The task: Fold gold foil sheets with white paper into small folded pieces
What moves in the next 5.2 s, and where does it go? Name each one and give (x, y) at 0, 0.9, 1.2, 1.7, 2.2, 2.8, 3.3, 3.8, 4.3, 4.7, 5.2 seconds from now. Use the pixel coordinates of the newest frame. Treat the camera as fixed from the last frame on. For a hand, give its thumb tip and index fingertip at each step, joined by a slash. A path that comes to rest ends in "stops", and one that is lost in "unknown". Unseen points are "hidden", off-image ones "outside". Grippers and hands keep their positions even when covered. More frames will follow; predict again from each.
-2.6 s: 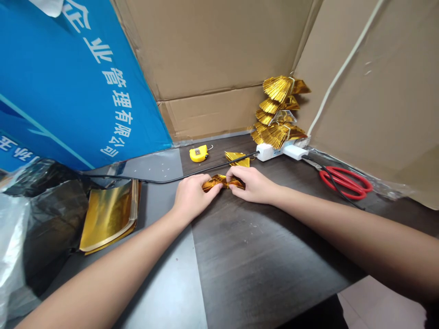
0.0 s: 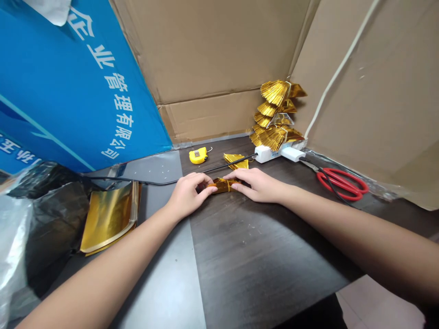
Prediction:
right hand: (232, 186)/(223, 182) (228, 184)/(220, 181) (227, 184)/(221, 181) (228, 192)/(220, 179) (225, 194)/(218, 187) (225, 193)/(231, 189) (230, 192)/(223, 185) (231, 187)/(224, 184) (227, 188)/(220, 185) (225, 188)/(218, 184) (224, 194)/(218, 179)

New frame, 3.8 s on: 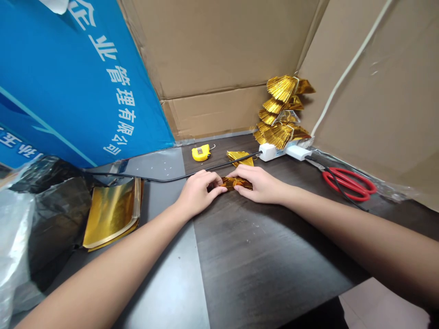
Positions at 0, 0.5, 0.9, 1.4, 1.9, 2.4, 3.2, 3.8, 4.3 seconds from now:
left hand: (225, 188)/(219, 188) (224, 188)/(220, 187) (224, 187)/(220, 188) (223, 188)/(219, 187) (222, 187)/(219, 188) (222, 185)/(219, 188) (226, 187)/(225, 180) (229, 191)/(223, 178) (229, 192)/(220, 170)
right hand: (235, 185)/(228, 182) (231, 186)/(224, 182) (228, 186)/(222, 182) (228, 191)/(222, 176) (234, 187)/(232, 185) (232, 186)/(226, 185) (234, 188)/(237, 187) (230, 192)/(231, 183) (231, 191)/(230, 174)

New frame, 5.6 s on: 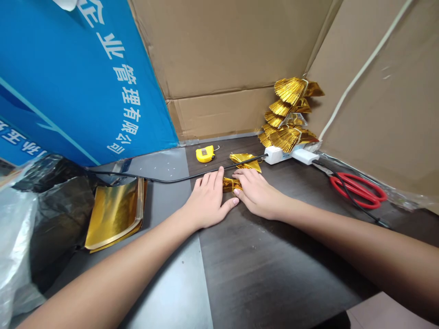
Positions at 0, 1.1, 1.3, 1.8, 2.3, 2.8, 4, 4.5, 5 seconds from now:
left hand: (238, 198)/(223, 169) (230, 192)/(224, 171) (232, 194)/(225, 172) (232, 193)/(222, 170) (235, 195)/(221, 170) (232, 193)/(222, 171) (229, 191)/(228, 186) (226, 189)/(225, 185) (227, 190)/(222, 172)
right hand: (235, 189)/(232, 180) (236, 192)/(235, 177) (235, 192)/(234, 178) (235, 192)/(235, 177) (235, 193)/(234, 178) (236, 190)/(234, 184) (238, 189)/(236, 187) (240, 192)/(231, 176) (235, 193)/(233, 171)

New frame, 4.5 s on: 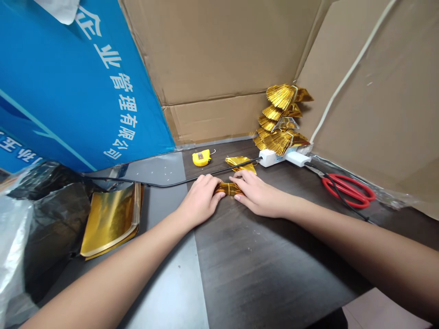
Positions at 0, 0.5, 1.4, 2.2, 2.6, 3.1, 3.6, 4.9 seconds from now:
banded bundle of folded gold foil pieces: (228, 189) (228, 189) (226, 187) (225, 186) (224, 187) (227, 187) (229, 188) (290, 118)
left hand: (222, 192)/(221, 189) (223, 194)/(218, 176) (222, 193)/(215, 176) (222, 192)/(215, 174) (224, 192)/(212, 172) (220, 191)/(218, 187) (221, 192)/(219, 189) (223, 195)/(228, 184)
right hand: (235, 195)/(227, 180) (231, 196)/(229, 174) (235, 188)/(234, 188) (230, 188)/(224, 176) (230, 187)/(221, 176) (232, 187)/(226, 184) (233, 189)/(231, 188) (289, 126)/(283, 117)

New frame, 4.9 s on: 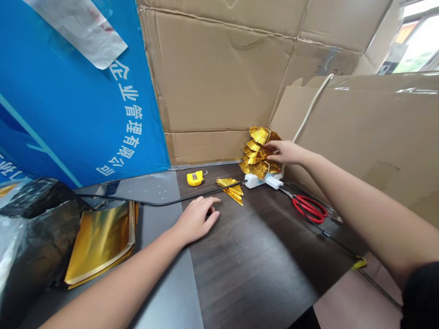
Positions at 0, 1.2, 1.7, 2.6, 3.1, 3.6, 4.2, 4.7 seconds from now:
banded bundle of folded gold foil pieces: (268, 152) (260, 158) stops
gold foil sheet with white back: (100, 240) (100, 240) (104, 236) (121, 225) (205, 232) (196, 244) (192, 241) (189, 240)
left hand: (217, 213)/(221, 203) (180, 232)/(178, 225) (127, 251)/(125, 238) (121, 231)/(113, 221) (213, 261)/(216, 252) (181, 269)/(187, 267) (180, 250)/(173, 261) (178, 245)/(173, 236)
right hand: (267, 157)/(262, 150) (230, 194)/(227, 187) (229, 195)/(227, 185) (229, 194)/(225, 184) (216, 255)/(218, 252) (219, 252)/(219, 258) (209, 241)/(214, 247) (206, 237)/(204, 237)

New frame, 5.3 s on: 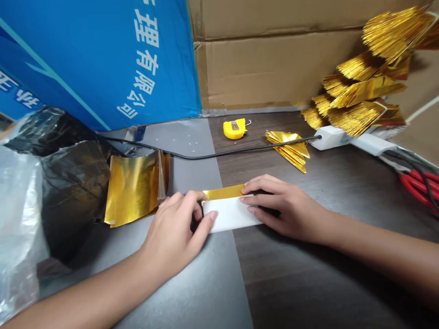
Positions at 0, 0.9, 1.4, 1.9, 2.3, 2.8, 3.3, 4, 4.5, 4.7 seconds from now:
gold foil sheet with white back: (230, 208) (229, 207) (229, 207) (230, 207) (253, 223) (275, 269) (239, 215) (230, 208) (227, 204) (228, 204)
left hand: (211, 212)/(206, 204) (223, 240)/(228, 222) (223, 239)/(227, 221) (214, 224)/(215, 196) (223, 248)/(224, 246) (230, 249)/(254, 249) (225, 244)/(227, 243) (215, 214)/(212, 197) (207, 212)/(209, 198) (208, 212)/(208, 201)
right hand: (251, 208)/(241, 205) (251, 207)/(240, 205) (251, 208)/(240, 205) (251, 234)/(234, 194) (275, 218)/(268, 221) (249, 238)/(243, 227) (258, 261)/(253, 247) (249, 213)/(248, 215) (248, 207)/(244, 203) (248, 207)/(240, 203)

